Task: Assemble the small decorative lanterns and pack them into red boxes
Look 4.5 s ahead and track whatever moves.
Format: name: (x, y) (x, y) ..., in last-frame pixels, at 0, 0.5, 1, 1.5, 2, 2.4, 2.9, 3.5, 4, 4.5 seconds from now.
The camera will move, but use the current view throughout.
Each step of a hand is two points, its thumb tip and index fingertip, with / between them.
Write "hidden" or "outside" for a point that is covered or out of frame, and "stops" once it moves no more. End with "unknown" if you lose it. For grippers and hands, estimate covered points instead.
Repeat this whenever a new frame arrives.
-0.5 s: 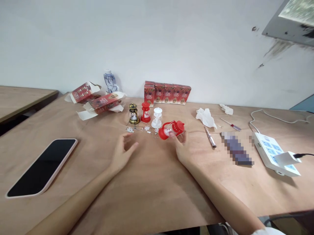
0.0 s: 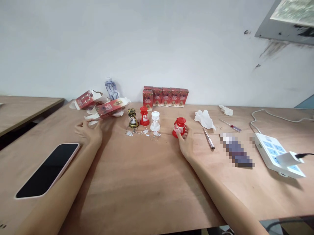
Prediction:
red cardboard lantern box: (109, 108) (77, 110) (132, 134) (134, 138) (138, 140) (136, 144) (133, 144) (133, 146) (135, 148) (131, 151)
left hand: (104, 119)/(94, 121) (63, 111)/(51, 113) (124, 137)/(117, 135) (119, 135)/(114, 133) (134, 146)/(121, 128) (149, 168)/(149, 145) (140, 156)/(146, 147) (141, 160)/(149, 155) (147, 164)/(150, 157) (148, 164)/(151, 160)
right hand: (178, 130)/(184, 125) (160, 152)/(166, 140) (153, 157)/(161, 134) (149, 165)/(151, 150) (153, 163)/(150, 148) (160, 151)/(150, 150) (152, 161)/(150, 148) (150, 159)/(148, 151) (154, 154)/(148, 150) (162, 150)/(148, 156)

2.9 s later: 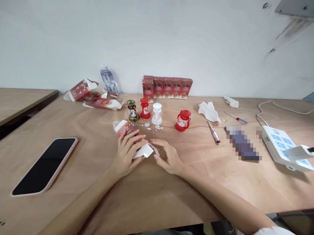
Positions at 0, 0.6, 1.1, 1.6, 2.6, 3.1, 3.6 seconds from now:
red cardboard lantern box: (133, 138) (134, 140) (135, 142) (131, 145) (129, 146) (131, 145) (135, 143)
left hand: (141, 151)/(148, 142) (143, 156)/(152, 150) (149, 160)/(153, 152) (150, 160)/(154, 156) (143, 161)/(149, 159) (148, 160)/(151, 156) (143, 157)/(151, 143)
right hand: (154, 156)/(152, 143) (152, 155)/(150, 146) (157, 149)/(150, 144) (165, 145)/(151, 151) (157, 155)/(149, 149) (148, 165)/(149, 146) (151, 154)/(153, 147)

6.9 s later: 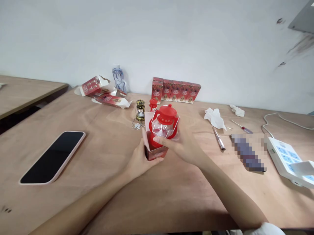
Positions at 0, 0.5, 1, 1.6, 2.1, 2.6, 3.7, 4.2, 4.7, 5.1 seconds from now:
red decorative lantern: (163, 127) (158, 134) (161, 133) (158, 140) hidden hidden hidden hidden hidden hidden
red cardboard lantern box: hidden hidden (156, 147) (156, 147) (168, 157) (163, 152) (160, 155) (210, 122) (167, 95) (167, 95)
right hand: (155, 137)/(159, 122) (160, 146)/(150, 121) (157, 136)/(159, 125) (154, 140)/(154, 140) (164, 143)/(148, 146) (156, 137)/(151, 127) (162, 170)/(151, 145) (209, 120)/(209, 110) (170, 104)/(174, 93) (173, 114)/(172, 107)

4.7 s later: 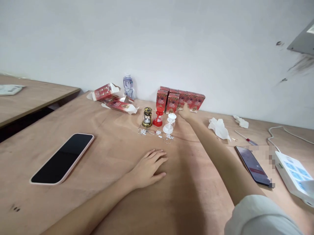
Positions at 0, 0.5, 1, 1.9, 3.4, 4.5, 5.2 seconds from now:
white decorative lantern: (170, 124) (170, 124) (170, 123) (158, 153) (160, 148) stops
left hand: (165, 175)/(169, 162) (165, 174)/(169, 161) (165, 159)/(168, 151) (155, 148)/(154, 137) (159, 154)/(159, 140) (158, 152)/(158, 140) (157, 150)/(157, 140)
right hand: (175, 112)/(179, 102) (178, 122)/(177, 115) (164, 130)/(168, 121) (170, 138)/(164, 136) (170, 147)/(170, 148) (167, 152)/(163, 153) (166, 151)/(162, 151)

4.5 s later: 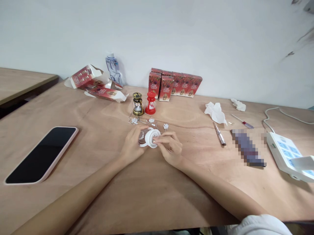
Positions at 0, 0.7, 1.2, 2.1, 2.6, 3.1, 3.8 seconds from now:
right hand: (158, 140)/(154, 142) (158, 139)/(153, 141) (166, 132)/(163, 126) (165, 129)/(162, 124) (169, 129)/(161, 127) (165, 132)/(159, 131) (168, 131)/(165, 132)

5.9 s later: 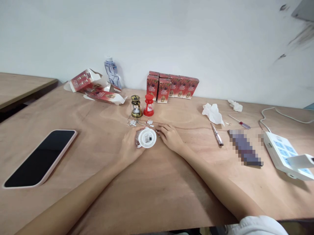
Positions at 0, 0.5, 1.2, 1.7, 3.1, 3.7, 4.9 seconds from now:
right hand: (158, 132)/(155, 131) (158, 134)/(153, 132) (164, 138)/(161, 136) (152, 147)/(147, 150) (153, 144)/(147, 145) stops

